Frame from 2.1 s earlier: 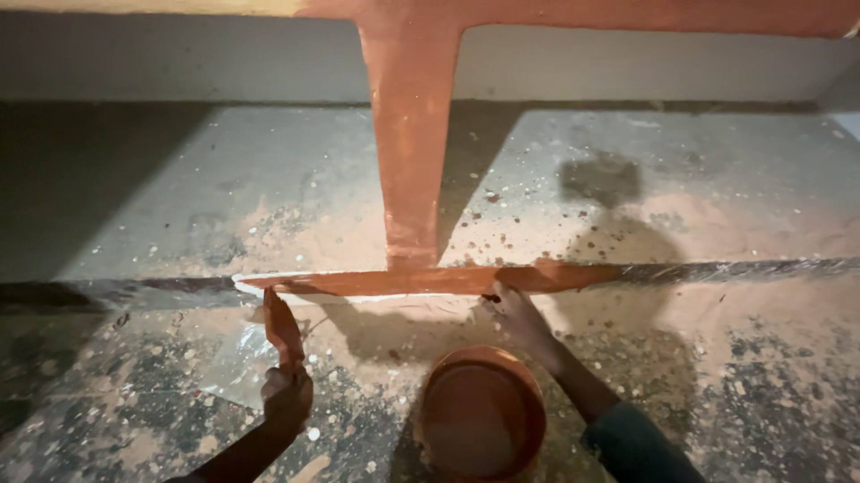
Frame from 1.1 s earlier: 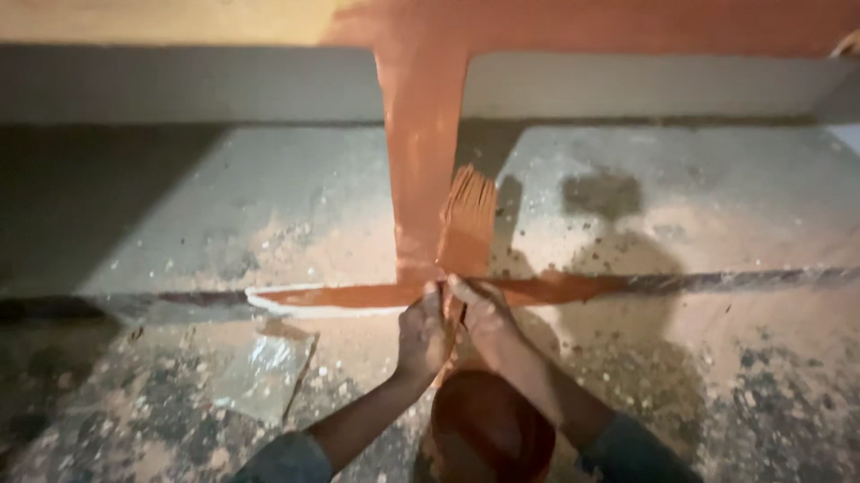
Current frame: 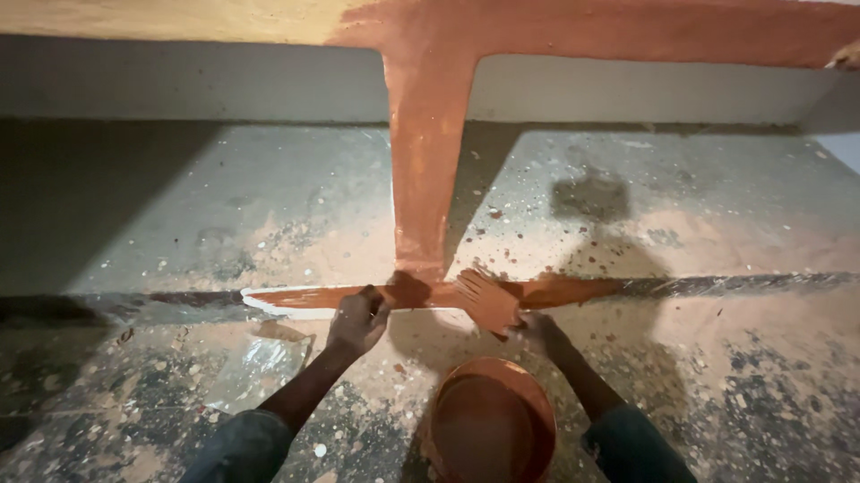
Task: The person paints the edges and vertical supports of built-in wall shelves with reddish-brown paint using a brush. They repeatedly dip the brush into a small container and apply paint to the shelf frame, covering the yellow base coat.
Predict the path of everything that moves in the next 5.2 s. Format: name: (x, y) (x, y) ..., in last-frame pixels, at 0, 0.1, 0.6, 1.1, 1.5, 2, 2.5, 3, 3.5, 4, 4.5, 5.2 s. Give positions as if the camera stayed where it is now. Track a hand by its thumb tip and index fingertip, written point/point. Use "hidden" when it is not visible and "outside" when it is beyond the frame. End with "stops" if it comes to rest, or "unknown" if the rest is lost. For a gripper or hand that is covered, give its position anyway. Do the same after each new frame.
wide paint-covered brush: (503, 317) (513, 319) (531, 331) (418, 321) (442, 314) (511, 308) (407, 306) (505, 326) (528, 389) (516, 404) (498, 409) (482, 407)
left hand: (386, 301)/(381, 302) (393, 308)/(389, 303) (370, 286)/(367, 284) (364, 293)/(370, 293) (366, 297)/(367, 293) (401, 299)/(393, 294) (364, 296)/(357, 297) (385, 302)/(377, 303) (411, 348)/(412, 337) (404, 363)/(404, 352) (411, 370)/(414, 357) (397, 407)/(436, 357)
right hand: (506, 329)/(517, 326) (516, 334)/(526, 339) (535, 351)/(547, 343) (443, 333)/(437, 321) (453, 329)/(453, 326) (513, 320)/(515, 316) (404, 324)/(408, 321) (517, 333)/(529, 346) (556, 384)/(587, 396) (532, 407)/(561, 411) (516, 418)/(520, 413) (521, 439)/(515, 425)

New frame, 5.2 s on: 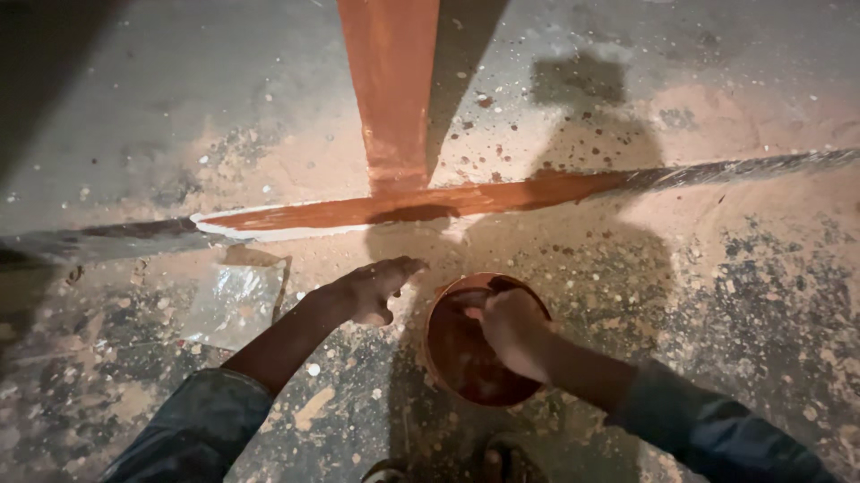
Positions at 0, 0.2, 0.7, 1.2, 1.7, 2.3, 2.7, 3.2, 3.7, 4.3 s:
wide paint-covered brush: (476, 310) (489, 320) (481, 345) (488, 307) (506, 339) (491, 335) (495, 346) (556, 333) (613, 349) (563, 306)
left hand: (385, 321)/(423, 265) (384, 341)/(421, 276) (379, 334)/(417, 292) (400, 353)/(439, 294) (419, 341)/(449, 275) (420, 341)/(449, 281) (440, 335)/(461, 283) (422, 324)/(460, 275) (432, 334)/(468, 290) (429, 327)/(450, 292)
right hand: (517, 338)/(510, 325) (502, 337)/(509, 344) (508, 352)/(507, 343) (523, 317)/(531, 319) (524, 333)/(527, 327) (466, 329)/(448, 320) (517, 344)/(521, 337) (574, 343)/(556, 336) (693, 351)/(627, 351) (618, 308)/(594, 292)

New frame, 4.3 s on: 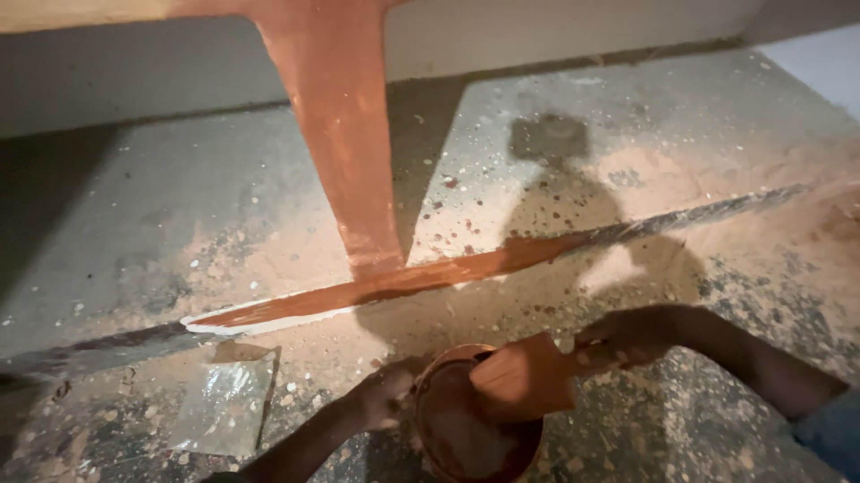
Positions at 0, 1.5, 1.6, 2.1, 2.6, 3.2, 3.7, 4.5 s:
wide paint-covered brush: (548, 372) (543, 373) (538, 376) (548, 387) (548, 392) (537, 319) (532, 24) outside
left hand: (421, 410)/(439, 370) (427, 355)/(444, 367) (433, 384)/(436, 366) (415, 423)/(436, 356) (418, 417)/(439, 364) (337, 380)/(326, 286) (240, 118)/outside outside
right hand: (598, 368)/(575, 355) (565, 381)/(588, 365) (567, 383)/(580, 367) (568, 392)/(581, 376) (563, 393)/(585, 375) (569, 327)/(600, 341) (583, 88)/(580, 151) outside

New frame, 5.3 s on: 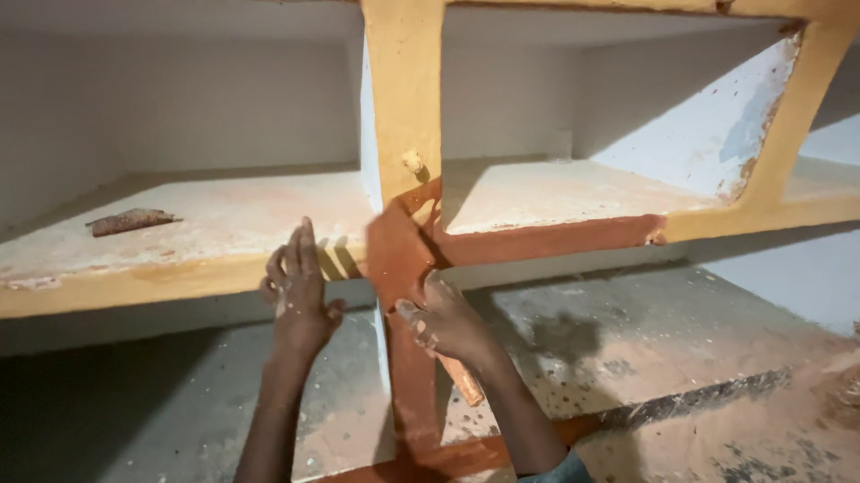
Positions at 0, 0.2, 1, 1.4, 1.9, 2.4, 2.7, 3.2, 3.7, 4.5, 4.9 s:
wide paint-covered brush: (414, 282) (409, 283) (492, 253) (401, 284) (460, 260) (500, 250) (419, 271) (437, 271) (415, 261) (398, 264) (401, 266)
left hand: (340, 311)/(305, 220) (323, 309)/(304, 219) (369, 299)/(338, 236) (304, 292)/(297, 238) (351, 275)/(337, 236) (362, 280)/(341, 246) (322, 264)/(291, 246) (309, 299)/(278, 272) (290, 327)/(271, 264) (291, 356)/(258, 307) (284, 343)/(245, 296)
right hand: (401, 303)/(418, 297) (404, 304)/(416, 303) (478, 276)/(488, 268) (389, 302)/(400, 308) (455, 273)/(455, 278) (484, 264)/(488, 268) (401, 283)/(403, 282) (420, 266)/(410, 269) (393, 266)/(394, 259) (393, 267)/(384, 270) (388, 271)/(385, 280)

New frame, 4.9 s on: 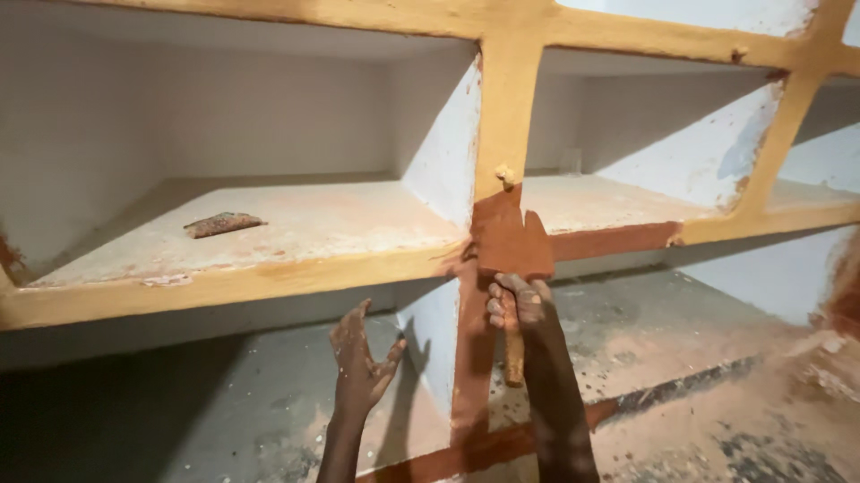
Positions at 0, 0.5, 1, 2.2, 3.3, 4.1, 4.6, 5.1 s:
wide paint-covered brush: (515, 264) (507, 270) (498, 289) (454, 304) (470, 316) (507, 297) (484, 290) (448, 330)
left hand: (403, 340)/(367, 299) (400, 340)/(386, 301) (379, 318)/(342, 292) (378, 331)/(322, 285) (389, 339)/(370, 291) (377, 346)/(368, 289) (369, 347)/(354, 291) (363, 346)/(345, 290)
right hand: (504, 269)/(499, 278) (493, 278)/(492, 268) (479, 294)/(480, 298) (448, 318)/(443, 321) (448, 334)/(452, 336) (497, 318)/(505, 309) (464, 317)/(479, 310) (447, 367)/(458, 349)

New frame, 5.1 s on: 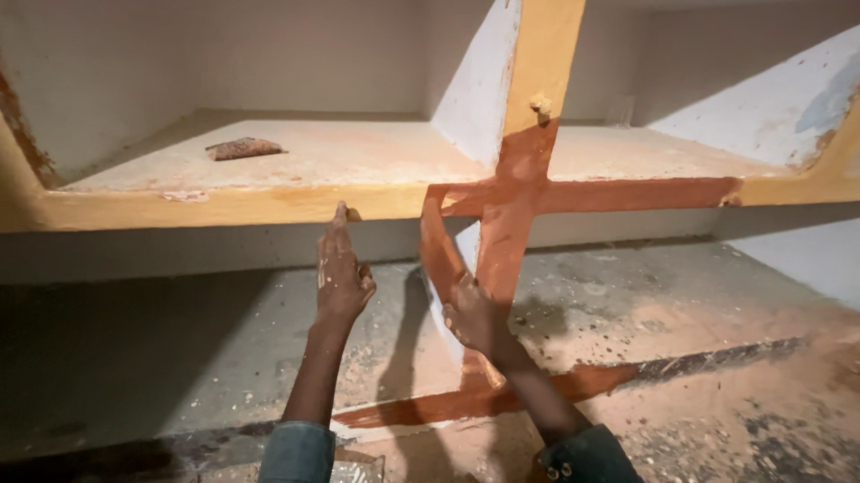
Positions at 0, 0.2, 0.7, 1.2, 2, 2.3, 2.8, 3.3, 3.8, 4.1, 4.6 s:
wide paint-covered brush: (449, 268) (442, 281) (498, 244) (520, 233) (499, 215) (463, 231) (443, 267) (469, 234) (437, 265) (437, 286) (471, 221)
left hand: (357, 270)/(341, 206) (362, 269)/(344, 203) (378, 266)/(360, 195) (381, 268)/(359, 198) (367, 274)/(346, 206) (367, 275)/(346, 205) (376, 275)/(349, 205) (379, 283)/(357, 212) (371, 289)/(353, 215) (370, 290)/(354, 212) (373, 297)/(357, 219)
right hand: (443, 305)/(457, 289) (441, 320)/(451, 300) (479, 261)/(493, 262) (490, 251)/(501, 252) (492, 258)/(496, 248) (456, 271)/(448, 257) (447, 298)/(457, 293) (469, 275)/(462, 267) (434, 291)/(445, 288) (439, 311)/(449, 305) (454, 245)/(468, 259)

